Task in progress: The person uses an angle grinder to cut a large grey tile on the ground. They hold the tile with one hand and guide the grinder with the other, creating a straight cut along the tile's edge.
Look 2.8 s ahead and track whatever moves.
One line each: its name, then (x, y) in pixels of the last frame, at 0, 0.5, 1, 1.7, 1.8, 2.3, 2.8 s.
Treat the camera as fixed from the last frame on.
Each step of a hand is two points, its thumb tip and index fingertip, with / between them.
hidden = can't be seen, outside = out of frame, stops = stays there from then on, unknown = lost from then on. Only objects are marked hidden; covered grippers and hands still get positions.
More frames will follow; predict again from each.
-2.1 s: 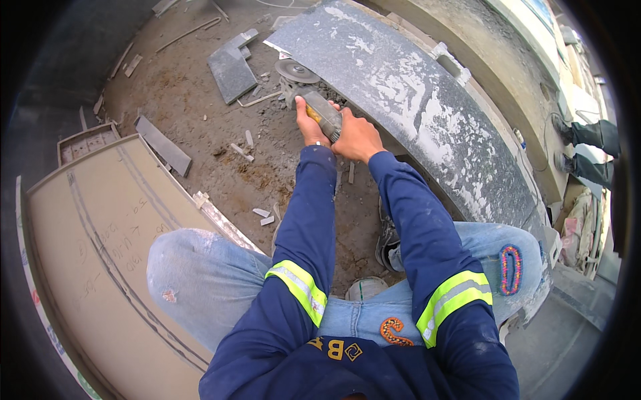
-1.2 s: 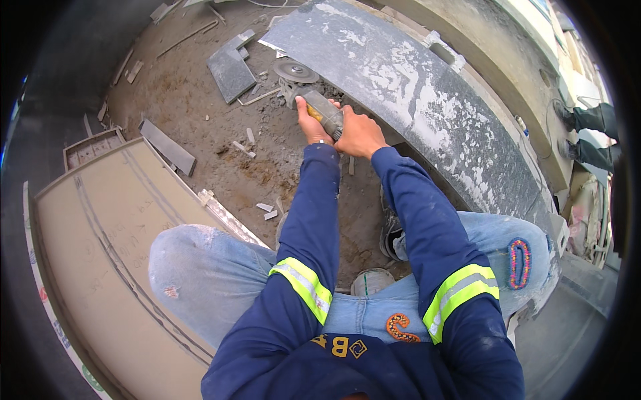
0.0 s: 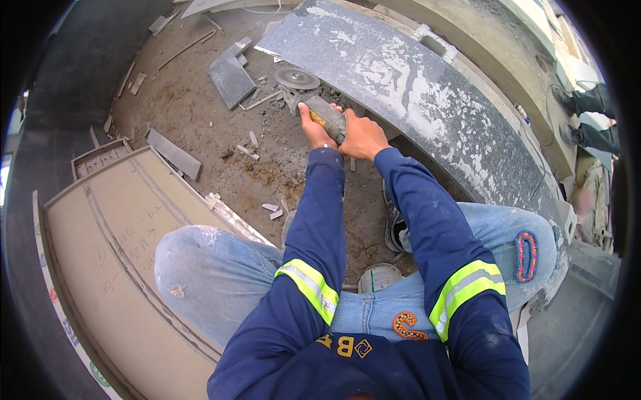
angle grinder: (314, 103) (310, 100) (307, 96) (304, 93) (306, 93) (310, 99) (313, 102)
left hand: (295, 104)/(325, 103) (292, 101)/(320, 99) (289, 97)/(317, 95) (287, 93)/(315, 91) (287, 93)/(315, 91) (291, 100)/(321, 98) (293, 103)/(325, 102)
right hand: (342, 147)/(350, 121) (337, 143)/(346, 117) (334, 139)/(343, 113) (331, 132)/(339, 108) (331, 133)/(339, 108) (337, 144)/(345, 115) (340, 146)/(348, 119)

